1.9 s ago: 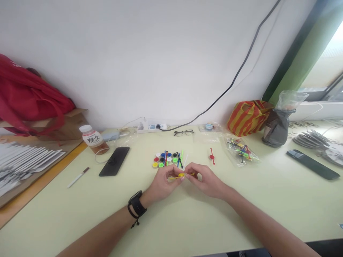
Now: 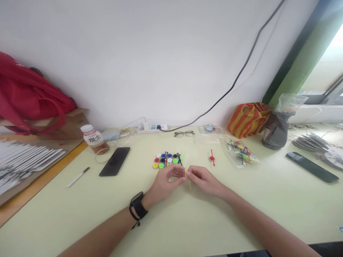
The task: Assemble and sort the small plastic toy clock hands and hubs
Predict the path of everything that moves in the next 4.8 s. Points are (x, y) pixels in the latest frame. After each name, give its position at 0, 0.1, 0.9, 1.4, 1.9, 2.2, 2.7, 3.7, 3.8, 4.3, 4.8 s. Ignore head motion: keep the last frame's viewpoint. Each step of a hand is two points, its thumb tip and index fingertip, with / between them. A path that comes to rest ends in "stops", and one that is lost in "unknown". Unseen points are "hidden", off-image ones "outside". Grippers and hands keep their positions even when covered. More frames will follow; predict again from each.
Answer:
yellow clock hand with hub: (187, 175) (187, 173) (203, 161) (206, 160) (210, 159) stops
white clock hand: (186, 160) (186, 160) (186, 160) (186, 160) (189, 168) (191, 172) (195, 161) (180, 176) (180, 176) (180, 176) (185, 177)
white round hub: (170, 160) (170, 160) hidden hidden hidden hidden (181, 172) (183, 172) (183, 173) (182, 174) (186, 174)
left hand: (187, 179)/(186, 172) (186, 179)/(185, 169) (175, 171)/(177, 163) (174, 171)/(176, 164) (171, 168)/(176, 163) (176, 169)/(179, 167) (185, 176)/(184, 172) (187, 176)/(188, 171) (186, 177)/(188, 172) (184, 178)/(186, 175) (186, 177)/(187, 176)
right hand: (186, 172)/(193, 182) (188, 170)/(195, 179) (207, 164)/(209, 168) (211, 157)/(211, 154) (193, 172)/(184, 167) (196, 168)/(190, 170) (203, 162)/(198, 163) (189, 174)/(187, 175) (189, 174)/(187, 176) (189, 176)/(187, 178) (191, 172)/(189, 170)

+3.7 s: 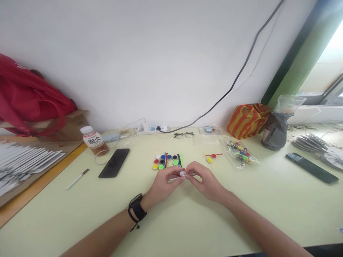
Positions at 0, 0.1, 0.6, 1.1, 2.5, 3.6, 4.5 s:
white clock hand: (179, 177) (179, 177) (179, 177) (184, 179) (185, 177) (196, 165) (205, 158)
white round hub: (182, 173) (183, 174) (181, 175) (185, 175) (184, 174) hidden (206, 160)
left hand: (186, 178)/(188, 172) (186, 178)/(188, 173) (184, 179)/(185, 176) (185, 178)/(187, 177) (184, 177)/(182, 173) (174, 171)/(176, 161) (177, 175)/(180, 173)
right hand: (188, 175)/(186, 177) (189, 175)/(187, 177) (188, 177)/(186, 180) (190, 173)/(188, 171) (186, 174)/(190, 181) (200, 173)/(203, 177) (190, 175)/(184, 167)

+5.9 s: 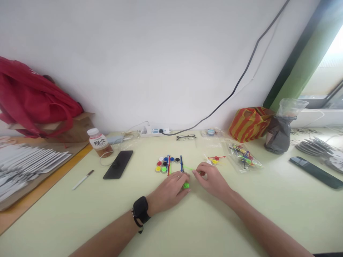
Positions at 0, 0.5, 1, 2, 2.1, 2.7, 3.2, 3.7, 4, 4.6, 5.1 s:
green clock hand: (190, 170) (191, 167) (184, 172) (186, 177) (185, 178) (186, 179) (191, 187) (189, 179) (189, 180) (188, 178) (188, 177)
green round hub: (186, 186) (185, 182) (185, 176) (185, 179) (184, 178) (188, 179) (191, 182) (187, 174) stops
left hand: (189, 189)/(188, 188) (187, 186)/(187, 183) (190, 183)/(187, 176) (190, 183)/(187, 181) (189, 183)/(185, 180) (188, 184)/(185, 183) (192, 186)/(190, 186) (187, 178)/(185, 173) stops
right hand: (195, 172)/(197, 179) (196, 170)/(195, 172) (195, 171)/(194, 170) (195, 176)/(191, 167) (193, 177)/(189, 169) (192, 173)/(190, 171) (193, 172)/(191, 169) (196, 172)/(191, 162) (195, 174)/(193, 175) (190, 178)/(192, 183) (194, 173)/(191, 159)

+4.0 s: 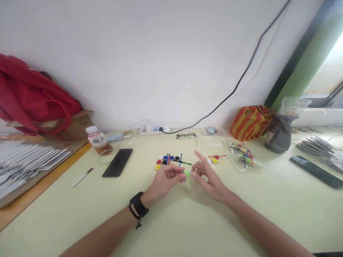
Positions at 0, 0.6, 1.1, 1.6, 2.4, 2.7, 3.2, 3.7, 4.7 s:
green clock hand: (188, 178) (188, 176) (187, 175) (187, 174) (193, 174) (196, 176) (202, 163) (204, 161) (203, 160)
green round hub: (186, 173) (187, 175) (186, 173) (187, 173) (192, 174) (196, 176) (202, 163) (204, 161) (202, 160)
left hand: (186, 176)/(184, 172) (187, 178)/(185, 174) (187, 177)/(184, 174) (187, 178)/(184, 174) (186, 180)/(186, 173) (181, 179)/(185, 168) (181, 180)/(186, 172) (181, 181)/(186, 176) (182, 182)/(187, 181)
right hand: (195, 173)/(192, 174) (190, 177)/(191, 182) (194, 172)/(190, 158) (190, 175)/(192, 180) (195, 175)/(204, 181) (200, 178)/(206, 182) (205, 164)/(206, 160) (207, 162)/(206, 157) (209, 161)/(212, 160)

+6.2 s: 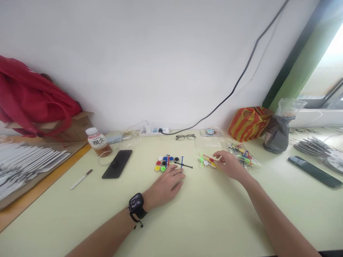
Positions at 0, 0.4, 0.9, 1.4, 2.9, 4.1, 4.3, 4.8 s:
black clock hand: (183, 165) (183, 165) (183, 165) (183, 165) (183, 165) (193, 167) stops
blue clock hand: (182, 163) (182, 163) (182, 163) (182, 163) (182, 163) (182, 164) (183, 164) (184, 174)
left hand: (181, 183)/(187, 180) (181, 183)/(187, 180) (181, 183)/(187, 180) (181, 183)/(187, 180) (181, 183)/(187, 180) (183, 188)/(189, 183) (184, 187)/(191, 182) (185, 187)/(188, 191)
right hand: (219, 163)/(214, 159) (218, 165)/(214, 162) (216, 165)/(216, 166) (208, 164)/(206, 160) (204, 166)/(200, 158) (200, 171)/(197, 174) (200, 171)/(194, 172) (201, 171)/(193, 173)

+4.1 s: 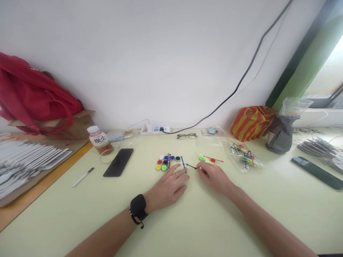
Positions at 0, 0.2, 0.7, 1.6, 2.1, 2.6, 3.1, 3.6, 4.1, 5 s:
black clock hand: (194, 167) (194, 169) (192, 168) (184, 162) (185, 162) (186, 162) (201, 164) (195, 154) (186, 170) (187, 166)
black round hub: (177, 158) (177, 158) (177, 158) (177, 158) (177, 158) (179, 159) (192, 164) (192, 164) (191, 177) (187, 179)
blue clock hand: (183, 163) (184, 164) (185, 173) (189, 173) (190, 173) (190, 177) (179, 160) (177, 158) stops
left hand: (184, 187)/(190, 182) (185, 187)/(192, 182) (186, 186)/(189, 190) (189, 190)/(193, 193) (189, 190)/(193, 194) (189, 191)/(192, 194) (186, 186)/(189, 175) (186, 185)/(189, 181) stops
right hand: (201, 170)/(198, 174) (201, 170)/(195, 171) (202, 171)/(194, 173) (188, 177)/(183, 166) (187, 176)/(183, 166) (189, 171)/(185, 171) (198, 163)/(206, 173) (198, 168)/(194, 163) (194, 178)/(192, 180) (196, 169)/(194, 170)

